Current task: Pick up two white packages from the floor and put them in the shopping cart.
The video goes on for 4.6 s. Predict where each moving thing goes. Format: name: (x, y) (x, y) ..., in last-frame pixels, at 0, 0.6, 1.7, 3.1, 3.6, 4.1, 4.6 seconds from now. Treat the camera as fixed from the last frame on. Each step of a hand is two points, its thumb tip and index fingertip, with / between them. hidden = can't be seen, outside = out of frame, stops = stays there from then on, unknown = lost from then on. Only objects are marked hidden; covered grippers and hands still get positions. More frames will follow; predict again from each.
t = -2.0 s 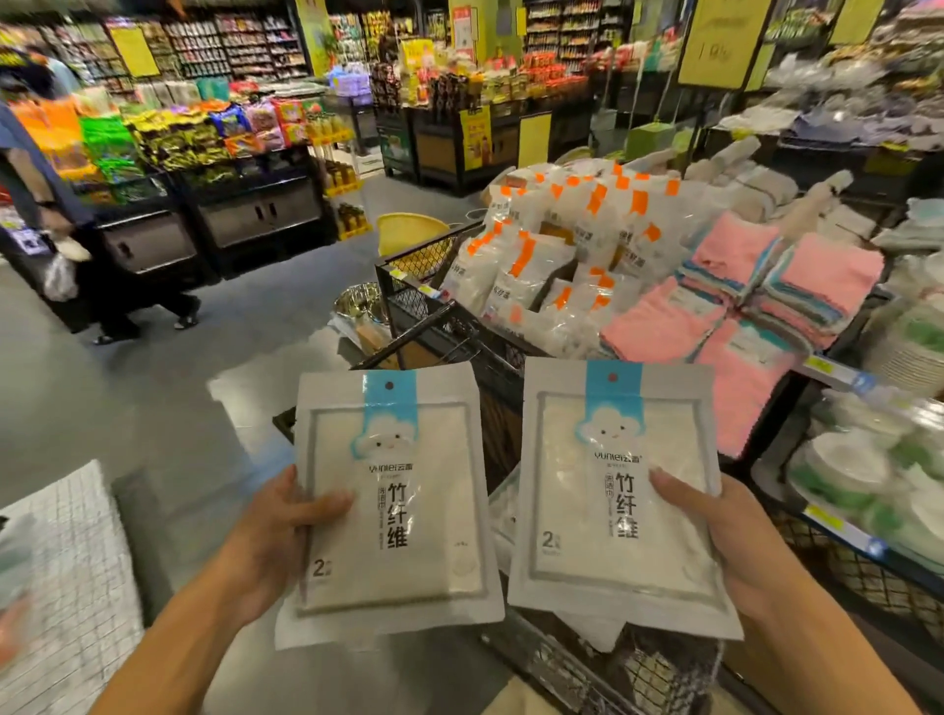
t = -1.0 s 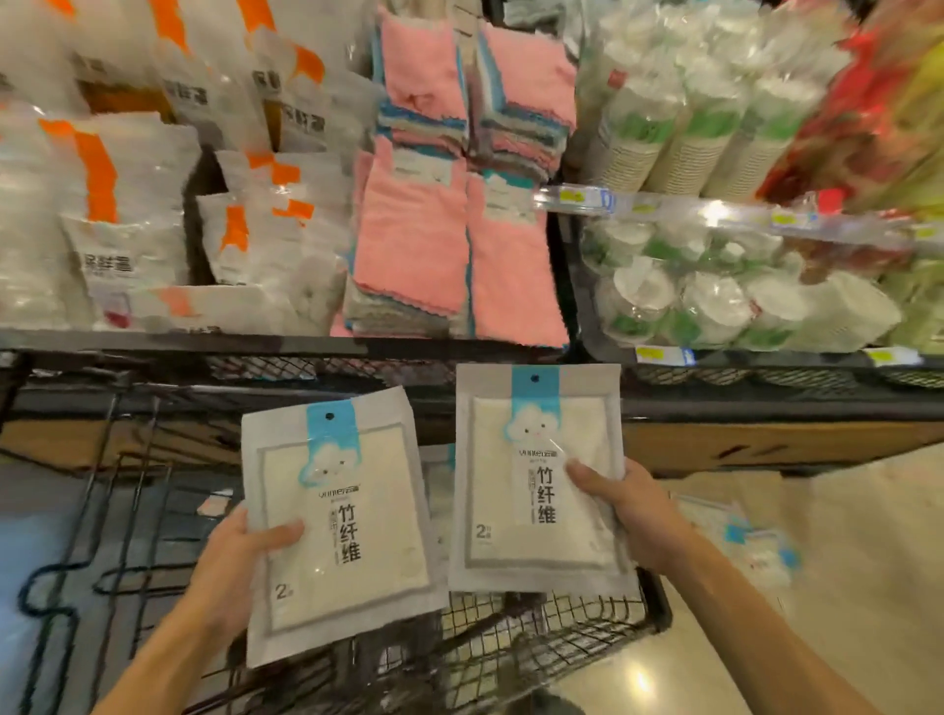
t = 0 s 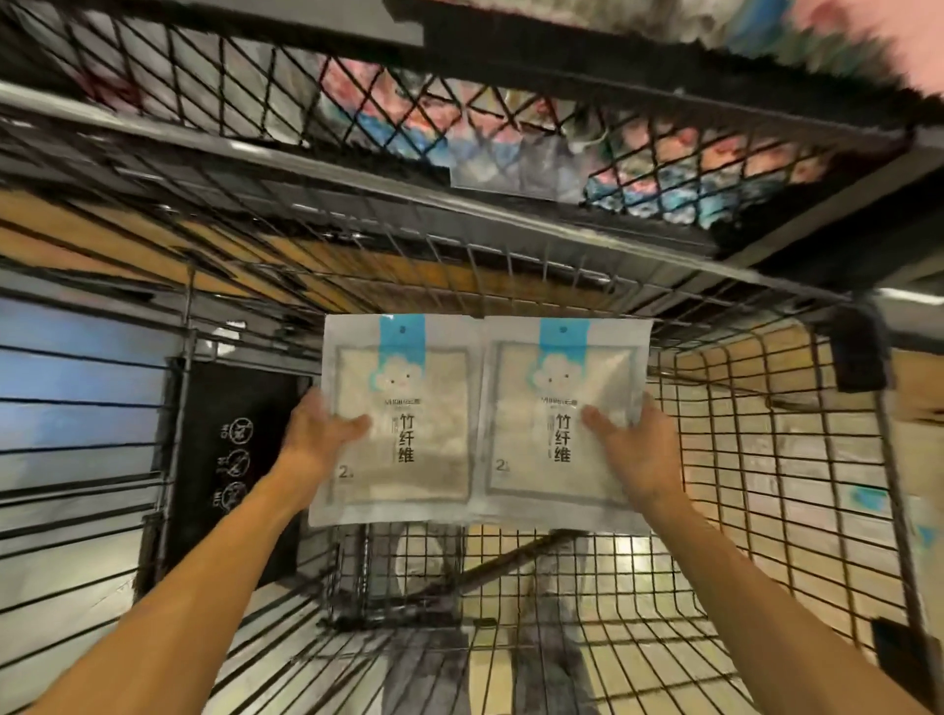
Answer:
left hand: (368, 420)/(359, 404) (416, 419)/(374, 357) unknown
right hand: (588, 409)/(605, 402) (576, 411)/(631, 355) unknown

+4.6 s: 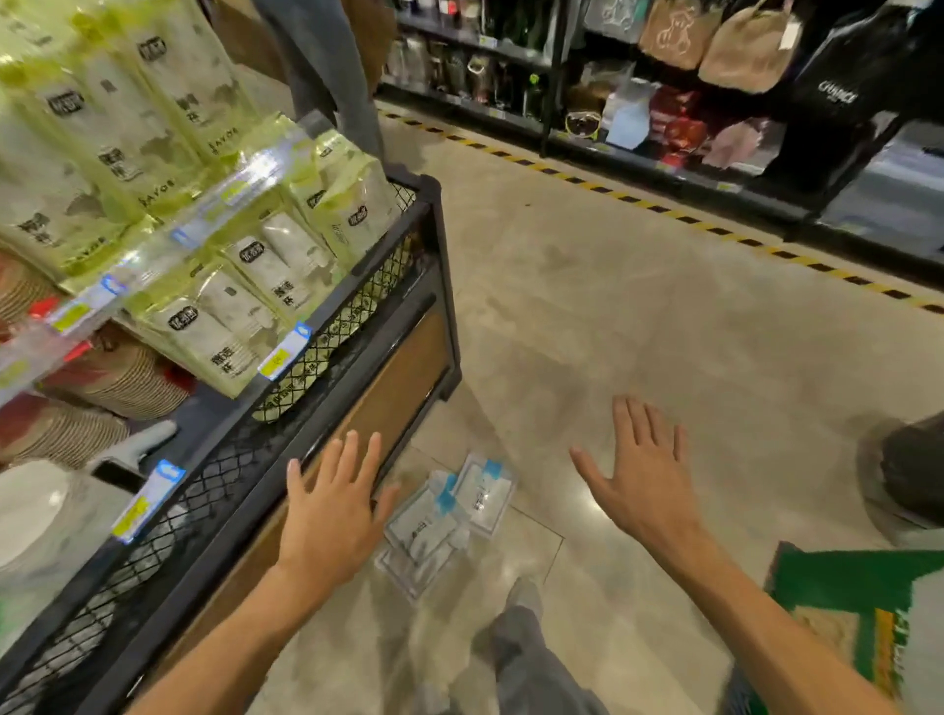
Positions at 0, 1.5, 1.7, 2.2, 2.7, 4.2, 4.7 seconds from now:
white package with blue cloud label: (423, 520) (432, 521) (428, 519) (431, 513) (441, 479) outside hidden
white package with blue cloud label: (482, 494) (484, 490) (489, 492) (497, 503) (514, 474) (32, 214) outside
left hand: (389, 491)/(365, 457) (421, 518)/(409, 512) (418, 513)/(412, 512) (423, 515)/(420, 507) (437, 481)/(431, 473) outside unknown
right hand: (577, 441)/(622, 396) (484, 501)/(519, 485) (492, 498)/(518, 486) (505, 511)/(507, 500) (528, 471)/(530, 465) (24, 144)/(33, 109) outside

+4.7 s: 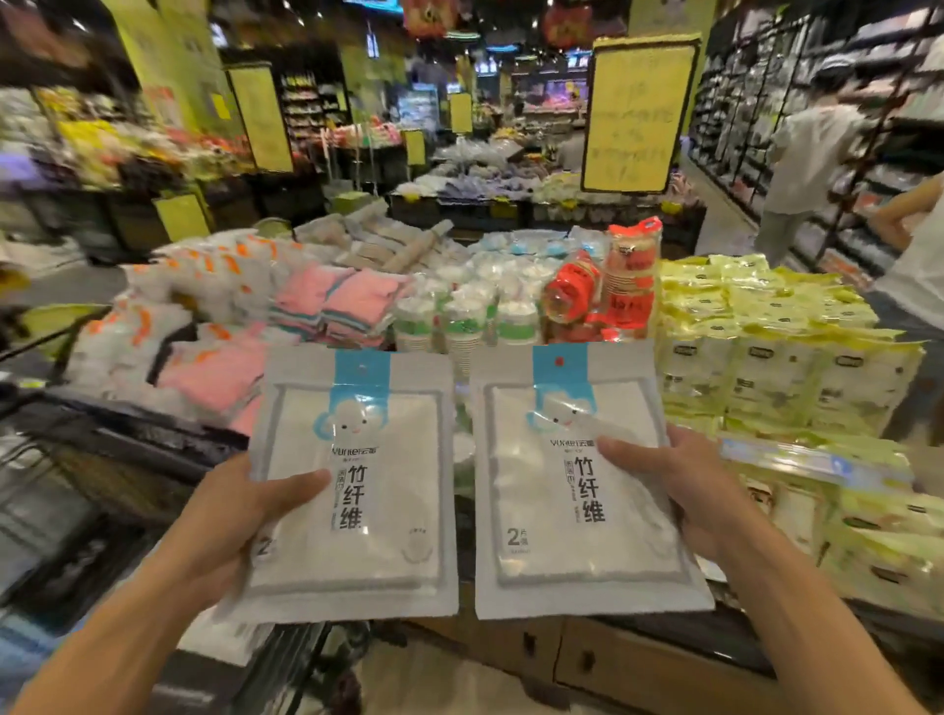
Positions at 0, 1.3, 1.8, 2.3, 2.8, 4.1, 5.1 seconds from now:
white package with blue cloud label: (351, 484) outside outside (28, 497) (120, 542) (166, 578) (166, 578)
white package with blue cloud label: (583, 481) outside (100, 452) (145, 480) (180, 538) (208, 561) (208, 561)
left hand: (351, 502)/(336, 469) outside outside (6, 493)/(21, 486) (105, 535)/(115, 528) (158, 568)/(171, 547) (108, 383)/(129, 362)
right hand: (597, 449)/(599, 437) (5, 514)/(29, 498) (120, 430)/(134, 425) (172, 471)/(187, 467) (203, 532)/(219, 530) (231, 562)/(274, 538) (151, 389)/(208, 367)

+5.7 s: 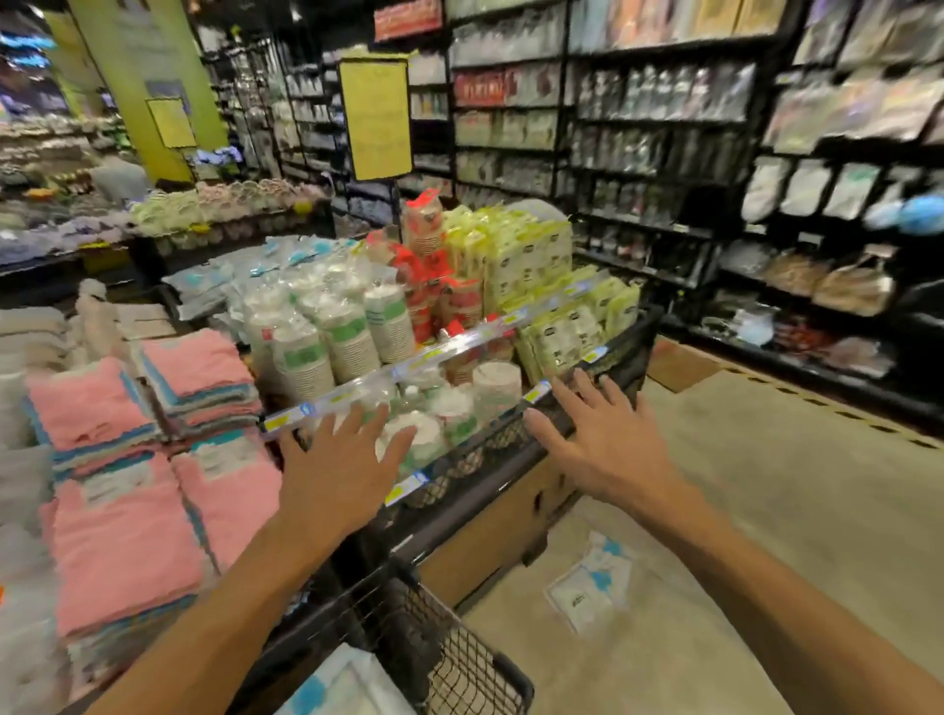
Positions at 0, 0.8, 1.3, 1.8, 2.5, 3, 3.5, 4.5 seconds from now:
white package with blue cloud label: (581, 593) (581, 593) (581, 593) (581, 593) (581, 593) (581, 593) (589, 597) (621, 531)
white package with blue cloud label: (608, 565) (608, 565) (608, 565) (608, 565) (608, 565) (608, 565) (614, 566) (675, 542)
left hand: (410, 430)/(389, 399) (729, 392)/(674, 375) (687, 377)/(665, 362) (656, 402)/(640, 394) (617, 504)/(603, 495) (593, 573)/(579, 563) (586, 604)/(569, 576) (618, 528)/(611, 537)
right hand: (525, 411)/(548, 375) (885, 405)/(890, 385) (836, 381)/(850, 374) (755, 396)/(772, 387) (682, 489)/(694, 482) (637, 556)/(658, 550) (615, 574)/(643, 565) (687, 549)/(687, 544)

